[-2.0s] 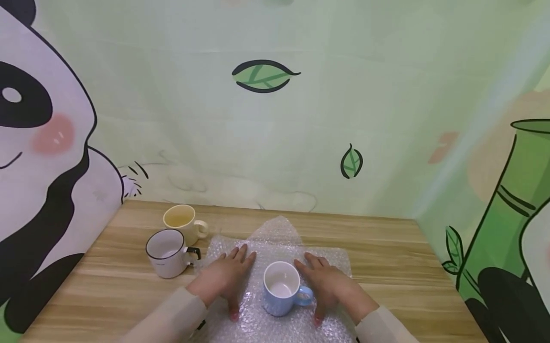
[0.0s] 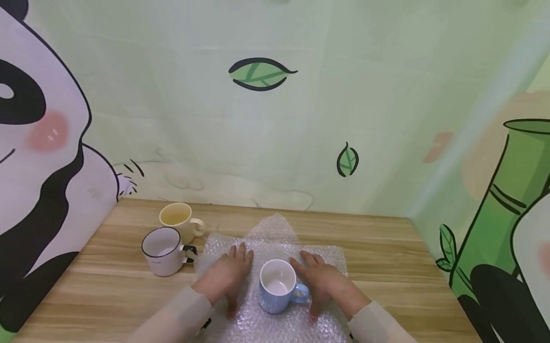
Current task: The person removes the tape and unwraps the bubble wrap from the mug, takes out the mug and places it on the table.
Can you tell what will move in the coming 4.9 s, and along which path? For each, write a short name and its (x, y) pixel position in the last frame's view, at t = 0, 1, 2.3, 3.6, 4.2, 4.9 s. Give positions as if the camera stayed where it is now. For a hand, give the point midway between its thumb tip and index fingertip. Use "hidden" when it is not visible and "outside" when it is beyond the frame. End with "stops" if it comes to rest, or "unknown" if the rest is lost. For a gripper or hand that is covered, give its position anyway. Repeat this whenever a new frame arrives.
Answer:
left hand: (243, 273) (242, 273) (247, 275) (231, 293) (231, 296) unknown
right hand: (296, 279) (295, 280) (300, 280) (307, 302) stops

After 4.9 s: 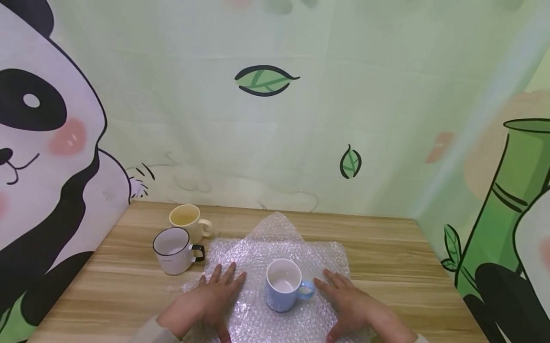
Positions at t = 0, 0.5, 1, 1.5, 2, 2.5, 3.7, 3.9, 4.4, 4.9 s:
right hand: (314, 298) (316, 298) (318, 292) (309, 280) (302, 270) (301, 273) stops

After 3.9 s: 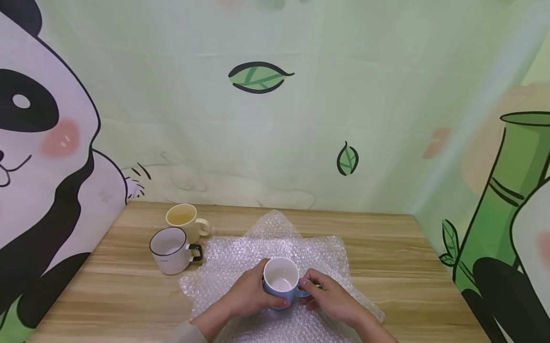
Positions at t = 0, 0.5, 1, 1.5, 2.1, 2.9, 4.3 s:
blue mug with white interior: (281, 283) (281, 282) (281, 281) (280, 278) (280, 275) (283, 269) (289, 259)
left hand: (281, 276) (281, 275) (281, 274) (280, 271) (279, 268) (283, 262) (289, 253)
right hand: (296, 275) (296, 274) (295, 273) (294, 269) (293, 266) (297, 261) (303, 253)

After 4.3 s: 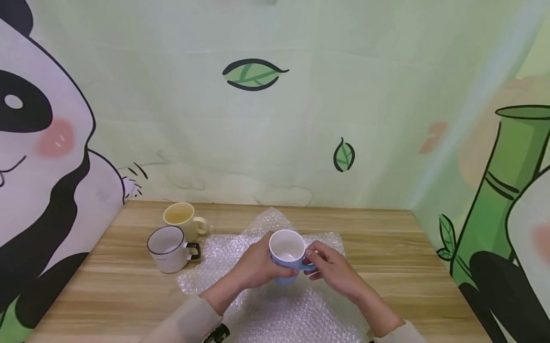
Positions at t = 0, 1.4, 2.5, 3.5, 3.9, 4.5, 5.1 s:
blue mug with white interior: (286, 256) (294, 246) (296, 237) (299, 228) (300, 226) (306, 223) (308, 219)
left hand: (286, 250) (289, 238) (290, 230) (292, 222) (295, 220) (300, 217) (304, 213)
right hand: (300, 249) (305, 239) (307, 232) (310, 224) (311, 221) (315, 218) (318, 215)

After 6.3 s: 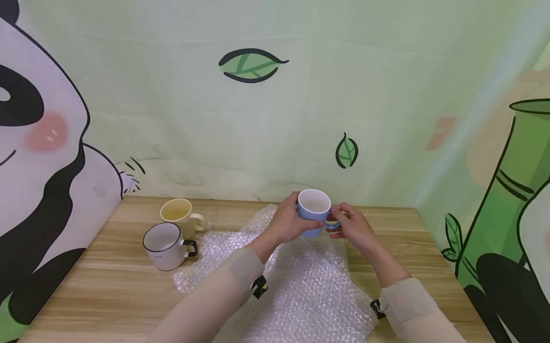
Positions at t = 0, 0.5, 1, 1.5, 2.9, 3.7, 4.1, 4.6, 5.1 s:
blue mug with white interior: (314, 212) (316, 211) (316, 209) (317, 206) stops
right hand: (323, 208) (325, 207) (325, 205) (327, 202) stops

